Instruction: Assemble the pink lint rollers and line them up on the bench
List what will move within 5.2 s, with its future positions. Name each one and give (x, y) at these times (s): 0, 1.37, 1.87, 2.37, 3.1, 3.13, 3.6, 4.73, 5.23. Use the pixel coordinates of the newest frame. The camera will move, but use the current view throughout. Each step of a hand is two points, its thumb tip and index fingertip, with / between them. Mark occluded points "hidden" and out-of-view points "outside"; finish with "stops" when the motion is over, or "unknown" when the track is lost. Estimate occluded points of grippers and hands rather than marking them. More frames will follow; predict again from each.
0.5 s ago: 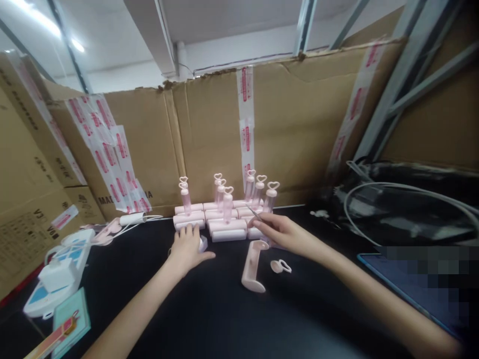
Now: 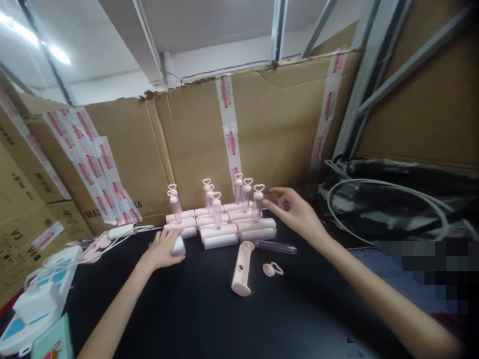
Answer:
clear-handled screwdriver: hidden (256, 275) hidden hidden (241, 249) (241, 249) hidden hidden hidden
white lint roll 1: (177, 245) (167, 243) stops
translucent roller cover 1: (176, 253) (166, 252) stops
white lint roll 2: (257, 234) (171, 301) (168, 282) (166, 265) (204, 293) (205, 293) (197, 291) hidden hidden
translucent roller cover 2: (257, 238) (168, 324) (165, 292) (162, 268) (209, 300) (211, 301) (204, 300) (190, 260) (190, 260)
pink roller frame 2: (257, 225) (180, 317) (178, 286) (177, 259) (211, 285) (212, 285) (208, 279) hidden hidden
translucent handle tube 2: (257, 210) (217, 270) hidden hidden (201, 256) (202, 257) (228, 255) hidden hidden
pink heart-loop cap 2: (259, 190) (229, 263) hidden hidden (260, 234) stops
left hand: (181, 252)/(184, 229) (229, 278)/(226, 277) unknown
right hand: (263, 202)/(267, 193) (239, 285)/(224, 255) unknown

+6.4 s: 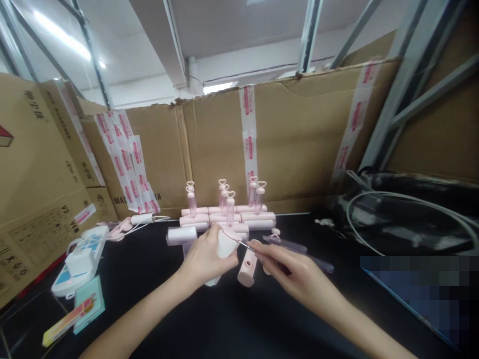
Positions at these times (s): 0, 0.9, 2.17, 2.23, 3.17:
clear-handled screwdriver: (269, 259) (296, 231) (210, 212) (212, 213) hidden
white lint roll 2: (222, 249) (271, 225) (189, 223) (189, 222) (182, 205)
pink roller frame 2: (229, 237) (283, 218) (262, 231) stops
left hand: (233, 249)/(226, 236) (285, 219)/(267, 210) (195, 231)/(193, 215) (193, 229)/(190, 214) (187, 196)/(177, 191)
right hand: (263, 256)/(248, 245) (291, 226)/(289, 213) (205, 224)/(202, 217) (206, 225)/(203, 218) unknown

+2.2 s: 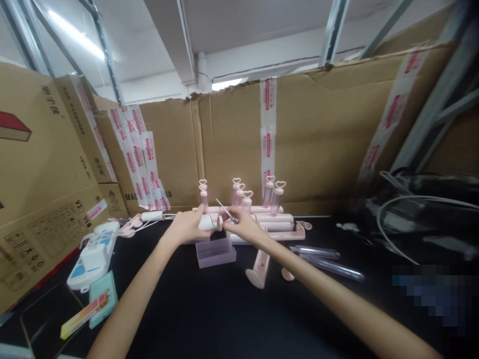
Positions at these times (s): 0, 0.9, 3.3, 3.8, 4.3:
white lint roll 2: (207, 222) (202, 205) (189, 246) stops
white lint roll 3: hidden hidden hidden (218, 296) (229, 269)
translucent roller cover 3: hidden hidden hidden (225, 312) (231, 277)
pink roller frame 3: (250, 229) (250, 229) hidden (226, 296) (237, 264)
translucent handle tube 3: (246, 208) (246, 208) hidden (212, 249) (249, 262)
left hand: (209, 230)/(204, 214) (205, 195)/(194, 189) unknown

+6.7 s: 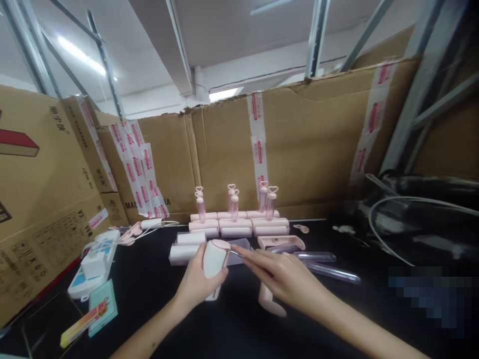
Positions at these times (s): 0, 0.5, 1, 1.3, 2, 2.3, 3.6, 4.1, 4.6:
clear-handled screwdriver: (253, 260) (262, 240) (285, 224) (265, 239) (264, 216) hidden hidden hidden hidden
pink roller frame 1: (269, 297) (269, 297) (269, 297) (269, 297) (269, 297) (269, 297) (286, 281) (353, 286) (353, 286)
white lint roll 3: (214, 261) (238, 240) (235, 223) (237, 231) (235, 226) (238, 213) (224, 240) stops
pink roller frame 3: (222, 246) (250, 250) (247, 277) (247, 277) (247, 277) (247, 277) (273, 261) (326, 267) hidden
white lint roll 4: (271, 230) (271, 230) (271, 230) (271, 230) (271, 230) (271, 230) (271, 230) (271, 230) (224, 281)
translucent roller cover 4: (271, 234) (271, 234) (271, 234) (271, 234) (271, 234) (271, 234) (271, 234) (271, 234) (221, 290)
pink roller frame 4: (270, 222) (270, 222) (270, 222) (270, 222) (270, 222) (270, 222) (270, 222) (270, 222) (233, 281)
translucent handle tube 4: (270, 208) (270, 208) (270, 208) (270, 208) (270, 208) (270, 208) (270, 208) (270, 208) (251, 236)
pink heart-loop cap 4: (272, 191) (272, 191) (272, 191) (272, 191) (272, 191) (272, 191) (272, 191) (272, 191) (266, 224)
left hand: (225, 269)/(219, 249) (250, 244)/(238, 229) (248, 229)/(233, 214) (245, 237)/(238, 220) (243, 232)/(234, 214) (245, 207)/(232, 195) (294, 309)/(281, 257) (313, 278)/(302, 243) (270, 250)/(265, 228)
right hand: (250, 261)/(233, 245) (260, 241)/(246, 220) (277, 225)/(269, 216) (261, 240)/(248, 225) (270, 205)/(267, 206) (239, 229)/(233, 219) (301, 286)/(283, 277) (271, 205)/(276, 202) (267, 246)/(257, 226)

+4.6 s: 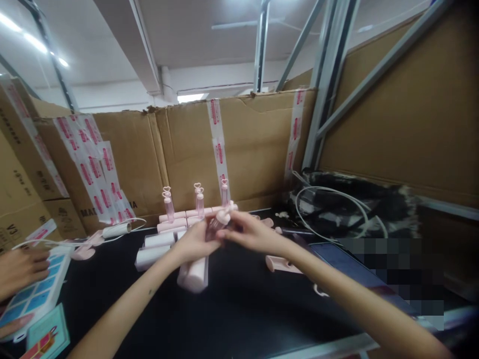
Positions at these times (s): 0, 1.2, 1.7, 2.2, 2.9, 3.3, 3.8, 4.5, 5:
clear-handled screwdriver: hidden hidden hidden (240, 217) (233, 206) (245, 222) (281, 274) (246, 234) (234, 221)
white lint roll 4: (190, 273) hidden hidden (203, 294) (207, 282) (211, 282) (197, 253) (181, 260) (210, 217)
translucent roller cover 4: (187, 282) hidden hidden (204, 301) (208, 289) (212, 289) (183, 269) (204, 268) (204, 268)
pink roller frame 4: (198, 271) hidden hidden (210, 283) (208, 270) (211, 271) (215, 266) (192, 260) (214, 210)
translucent handle tube 4: (213, 228) hidden hidden (194, 255) (206, 251) (210, 252) (266, 254) (218, 263) hidden
pink heart-loop cap 4: (224, 215) hidden hidden hidden hidden hidden hidden (220, 230) hidden

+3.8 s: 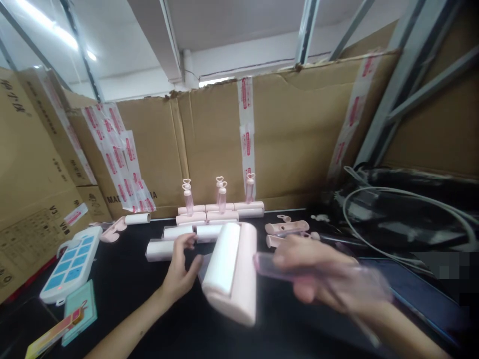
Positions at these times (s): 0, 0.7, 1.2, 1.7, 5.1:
clear-handled screwdriver: (348, 309) (284, 242) (266, 223) (281, 213) (300, 239)
white lint roll 4: (222, 258) (202, 259) (240, 215) (263, 205) (223, 264)
translucent roller cover 4: (202, 267) (223, 270) stops
pink roller frame 4: (243, 274) (214, 259) (246, 207) (268, 203) (252, 223)
translucent handle tube 4: (318, 274) (245, 269) hidden hidden hidden
left hand: (199, 257)/(196, 233) (219, 251)/(207, 235) (247, 217)/(238, 204) (265, 209)/(256, 199) (256, 243)/(248, 236)
right hand: (286, 297)/(267, 279) (257, 243)/(260, 244) (271, 228)/(256, 223) (277, 214)/(269, 194) (306, 250)/(298, 243)

